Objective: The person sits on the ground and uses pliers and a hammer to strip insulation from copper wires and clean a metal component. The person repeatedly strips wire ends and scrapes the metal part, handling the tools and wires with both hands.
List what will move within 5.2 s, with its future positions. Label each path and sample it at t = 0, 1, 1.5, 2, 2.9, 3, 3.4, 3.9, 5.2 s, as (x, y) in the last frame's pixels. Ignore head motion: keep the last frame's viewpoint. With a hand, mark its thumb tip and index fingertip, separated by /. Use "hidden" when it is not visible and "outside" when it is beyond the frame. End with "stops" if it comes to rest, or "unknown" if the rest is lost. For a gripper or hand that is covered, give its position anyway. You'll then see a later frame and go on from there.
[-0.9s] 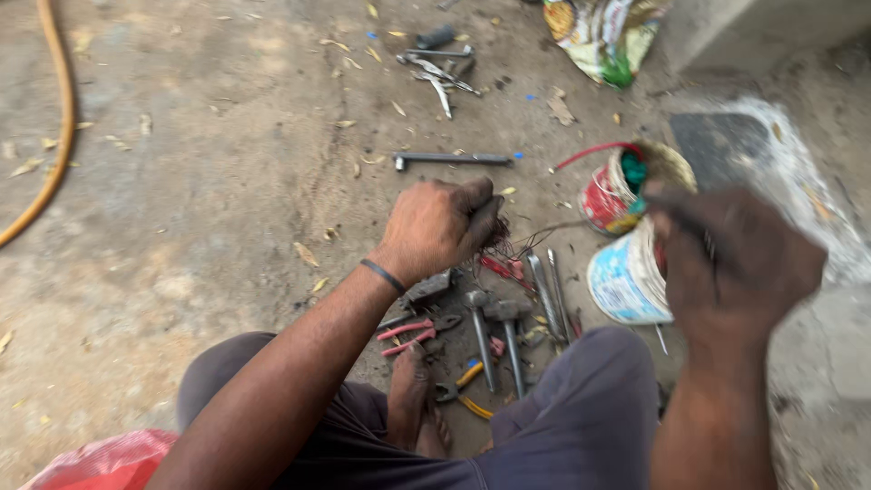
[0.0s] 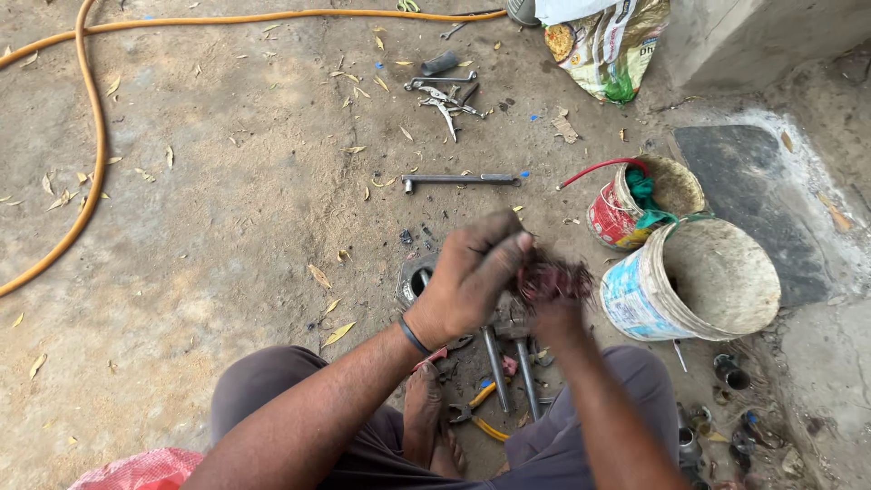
bundle of copper wire: (547, 282) (446, 210) (483, 239) (519, 264) (535, 283) (546, 322) (556, 325) (546, 299) hidden
left hand: (512, 241)/(503, 260) (442, 185)/(429, 206) (473, 201)/(469, 229) (502, 215)/(495, 242) (528, 260)/(508, 264) (542, 274)/(524, 276) (558, 297)/(548, 285) (562, 311)/(540, 274) (576, 345)/(572, 265)
right hand: (506, 252)/(503, 247) (509, 324)/(513, 323) (492, 325)/(499, 341) (541, 283)/(526, 296) (569, 280)/(570, 302) (580, 272)/(576, 291) (588, 273)/(538, 290) (584, 274)/(563, 302) (578, 302)/(547, 271)

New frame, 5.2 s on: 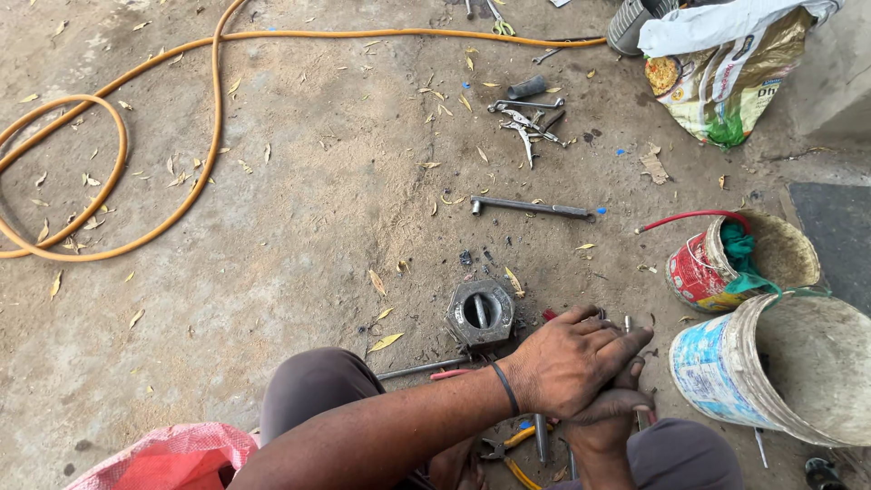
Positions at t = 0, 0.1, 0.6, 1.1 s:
left hand: (637, 416)/(645, 328) (637, 410)/(645, 326) (623, 381)/(641, 315) (627, 385)/(628, 283)
right hand: (646, 365)/(615, 322) (642, 365)/(609, 323) (639, 353)/(583, 324) (610, 375)/(564, 352)

